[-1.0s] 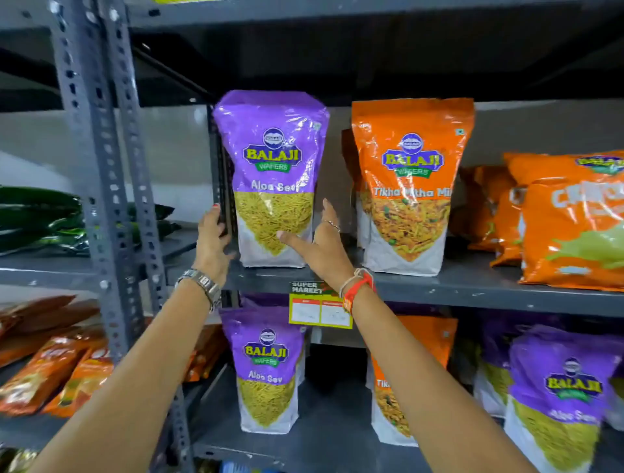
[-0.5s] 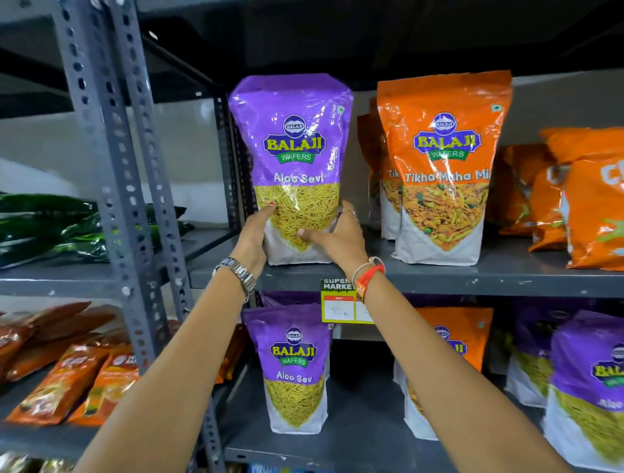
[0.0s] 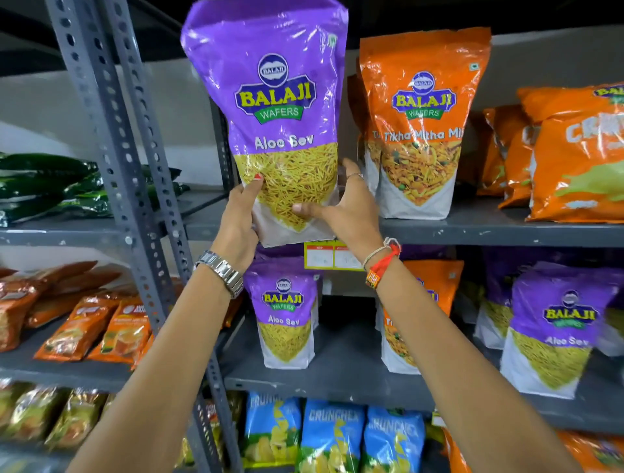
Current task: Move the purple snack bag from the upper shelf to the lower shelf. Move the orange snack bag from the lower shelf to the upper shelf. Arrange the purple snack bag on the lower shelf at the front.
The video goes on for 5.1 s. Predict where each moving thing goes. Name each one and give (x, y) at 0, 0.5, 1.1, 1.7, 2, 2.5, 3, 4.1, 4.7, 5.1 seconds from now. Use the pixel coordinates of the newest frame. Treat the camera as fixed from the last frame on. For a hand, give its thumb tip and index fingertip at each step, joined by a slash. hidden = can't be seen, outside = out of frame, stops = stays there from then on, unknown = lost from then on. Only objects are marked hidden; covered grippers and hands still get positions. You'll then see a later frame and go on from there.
purple Balaji Aloo Sev bag: (278, 127) (297, 298) (336, 333) (336, 321) stops
orange Balaji Tikha Mitha Mix bag: (414, 314) (414, 314) (414, 314) (414, 314) (414, 314) (417, 310) (451, 322) (287, 122) (276, 134) (284, 183)
left hand: (262, 178)/(265, 181) (297, 367)/(277, 337) (327, 381)/(315, 357) (324, 361)/(305, 348) (402, 360)/(392, 342) (410, 324)/(392, 329) (422, 353)/(416, 341) (261, 138)/(261, 149) (256, 154)/(253, 166) (232, 198)/(232, 199)
right hand: (291, 204)/(334, 160) (319, 383)/(345, 322) (347, 394)/(362, 352) (355, 365)/(374, 335) (412, 342)/(442, 330) (411, 343)/(436, 334) (442, 360)/(471, 354) (294, 159)/(321, 148) (289, 166)/(314, 159) (361, 208)/(375, 193)

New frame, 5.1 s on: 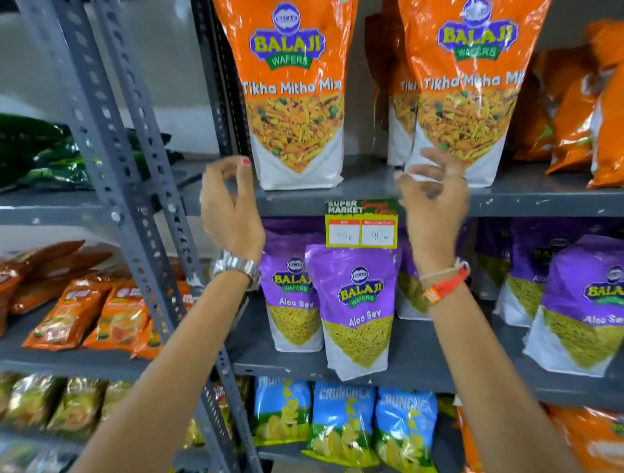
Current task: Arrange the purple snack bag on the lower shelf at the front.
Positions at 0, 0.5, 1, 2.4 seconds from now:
purple Balaji Aloo Sev bag: (356, 309) (355, 305) (373, 302) (446, 286)
left hand: (241, 161)/(240, 164) (326, 327)/(315, 318) (358, 327)/(346, 317) (435, 301)/(403, 293)
right hand: (401, 173)/(421, 153) (374, 303)/(387, 296) (392, 315)/(392, 313) (499, 304)/(514, 297)

